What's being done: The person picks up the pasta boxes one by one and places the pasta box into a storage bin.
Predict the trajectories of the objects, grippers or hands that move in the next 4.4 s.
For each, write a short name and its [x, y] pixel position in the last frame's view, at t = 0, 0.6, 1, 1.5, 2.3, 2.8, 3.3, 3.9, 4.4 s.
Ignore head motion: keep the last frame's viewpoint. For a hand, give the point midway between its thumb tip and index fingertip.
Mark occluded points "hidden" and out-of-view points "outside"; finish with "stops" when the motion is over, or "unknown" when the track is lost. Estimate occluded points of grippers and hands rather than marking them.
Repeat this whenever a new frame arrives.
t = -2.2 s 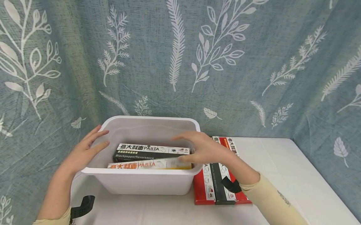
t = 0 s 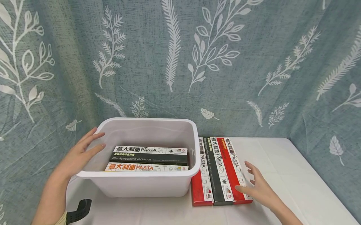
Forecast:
red and white pasta box: [232, 167] [232, 167] [232, 166] [233, 166] [235, 164] [237, 163] [235, 155] [226, 145] [213, 137]
right hand: [230, 171] [229, 177] [228, 178] [233, 180] [237, 176] [239, 173] [238, 165] [232, 155] [221, 146]

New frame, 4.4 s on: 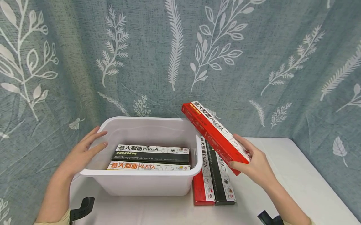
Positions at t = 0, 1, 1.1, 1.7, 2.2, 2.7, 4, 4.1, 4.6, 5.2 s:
red and white pasta box: [215, 136] [177, 137] [173, 139] [164, 149] [152, 149] stops
right hand: [223, 145] [190, 141] [187, 141] [174, 141] [173, 134] [194, 136] [220, 167] [220, 169] [216, 178] [214, 182]

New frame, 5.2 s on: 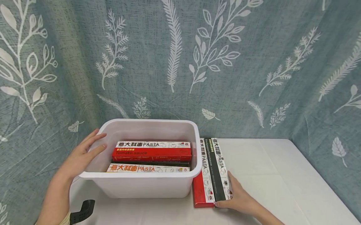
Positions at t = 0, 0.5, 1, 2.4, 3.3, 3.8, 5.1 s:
black and white pasta box: [218, 169] [216, 169] [218, 170] [225, 162] [225, 141] [206, 138] [169, 150]
right hand: [214, 183] [212, 184] [216, 183] [225, 172] [229, 156] [215, 154] [181, 138]

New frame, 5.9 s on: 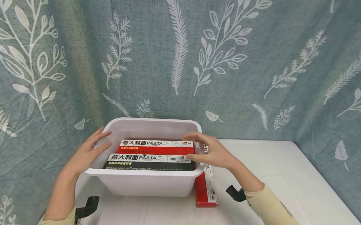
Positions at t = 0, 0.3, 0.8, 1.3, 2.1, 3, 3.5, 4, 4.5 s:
red and white pasta box: [206, 174] [206, 174] [206, 174] [206, 174] [206, 174] [203, 175] [200, 186] [203, 186] [204, 184]
right hand: [178, 146] [189, 149] [200, 159] [202, 166] [196, 176] [190, 185] [187, 196] [193, 195] [198, 195]

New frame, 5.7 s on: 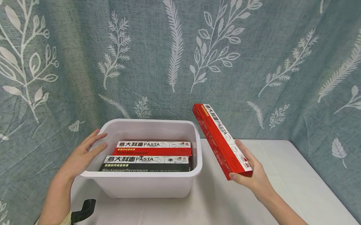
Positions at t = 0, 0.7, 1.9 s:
red and white pasta box: [221, 140] [191, 151] [166, 152]
right hand: [224, 152] [206, 154] [184, 139]

